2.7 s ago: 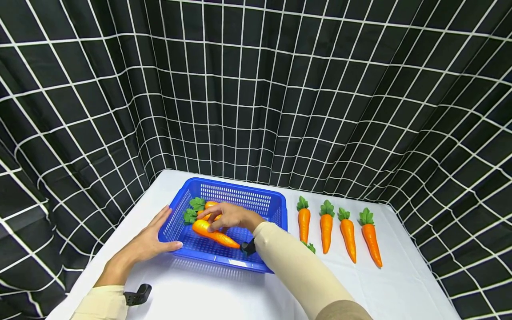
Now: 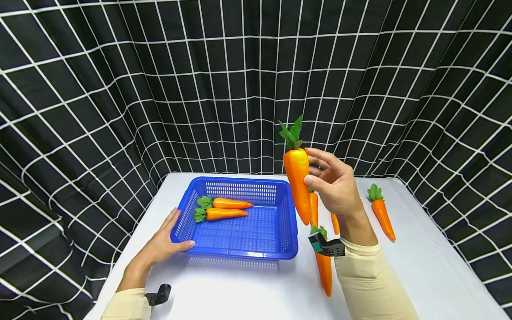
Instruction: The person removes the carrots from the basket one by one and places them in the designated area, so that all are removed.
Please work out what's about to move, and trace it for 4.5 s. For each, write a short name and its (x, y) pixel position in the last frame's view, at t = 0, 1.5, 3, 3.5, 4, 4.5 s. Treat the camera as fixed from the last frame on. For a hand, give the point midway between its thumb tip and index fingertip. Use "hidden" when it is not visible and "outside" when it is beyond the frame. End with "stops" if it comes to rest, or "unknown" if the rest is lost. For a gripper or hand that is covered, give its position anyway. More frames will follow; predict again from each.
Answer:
orange toy carrot with green leaves: (298, 180) (355, 195) (367, 227) (361, 237) (358, 245) (354, 254)
right hand: (311, 162) (374, 179) (380, 211) (373, 220) (368, 229) (362, 238)

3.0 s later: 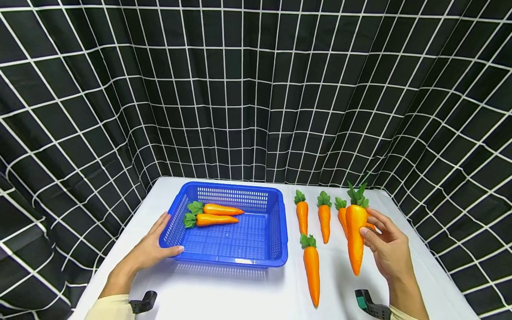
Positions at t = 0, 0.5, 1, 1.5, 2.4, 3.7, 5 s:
orange toy carrot with green leaves: (356, 233) (350, 243) (347, 252) (343, 261) (339, 272) (340, 274) (339, 277)
right hand: (368, 218) (361, 228) (356, 237) (350, 246) (345, 258) (349, 260) (367, 220)

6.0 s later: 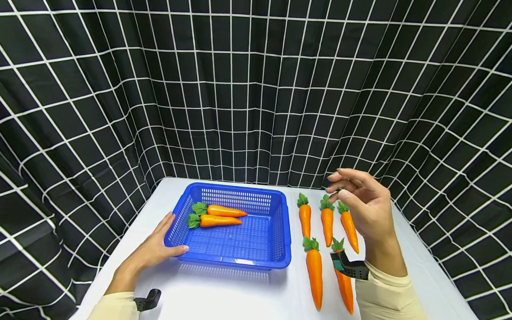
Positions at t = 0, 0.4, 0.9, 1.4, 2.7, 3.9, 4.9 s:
right hand: (342, 184) (317, 173) (293, 172) (267, 174) (233, 196) (220, 215) (221, 224)

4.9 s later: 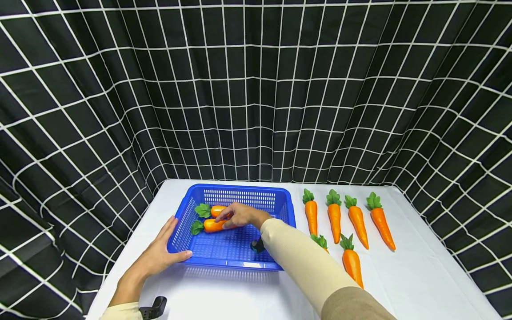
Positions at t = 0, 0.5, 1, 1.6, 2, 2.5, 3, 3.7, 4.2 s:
orange toy carrot with green leaves: (219, 226) (221, 232) (221, 235) (218, 222) (219, 215) (227, 204) (235, 205) (252, 205) (272, 204)
right hand: (225, 226) (221, 231) (220, 232) (219, 218) (221, 208) (231, 196) (240, 195) (260, 193) (281, 193)

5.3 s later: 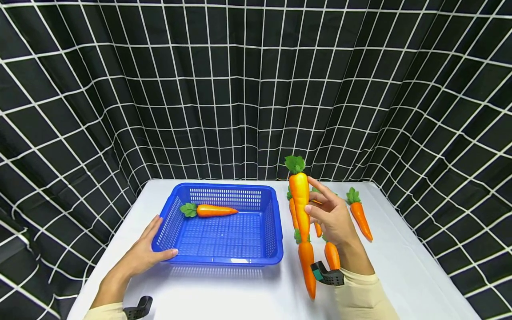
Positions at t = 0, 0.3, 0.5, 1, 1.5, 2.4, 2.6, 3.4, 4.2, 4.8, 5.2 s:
orange toy carrot with green leaves: (302, 203) (314, 204) (321, 205) (336, 209) (349, 214) (358, 222) (357, 223) (360, 247) (359, 268) (357, 269) (355, 268)
right hand: (312, 192) (325, 194) (333, 195) (347, 201) (358, 204) (368, 213) (368, 216) (370, 239) (365, 260) stops

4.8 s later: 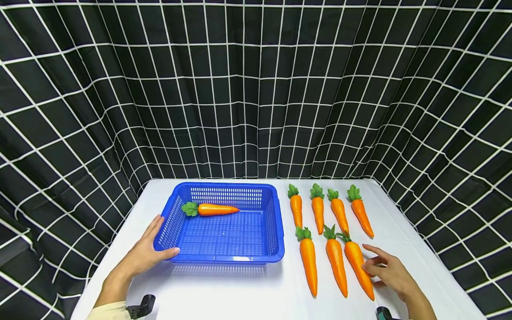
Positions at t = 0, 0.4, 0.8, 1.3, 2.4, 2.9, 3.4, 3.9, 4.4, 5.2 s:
right hand: (368, 257) (370, 257) (379, 239) (381, 212) (343, 178) (293, 167) (251, 169) (231, 178) (218, 188) (214, 203)

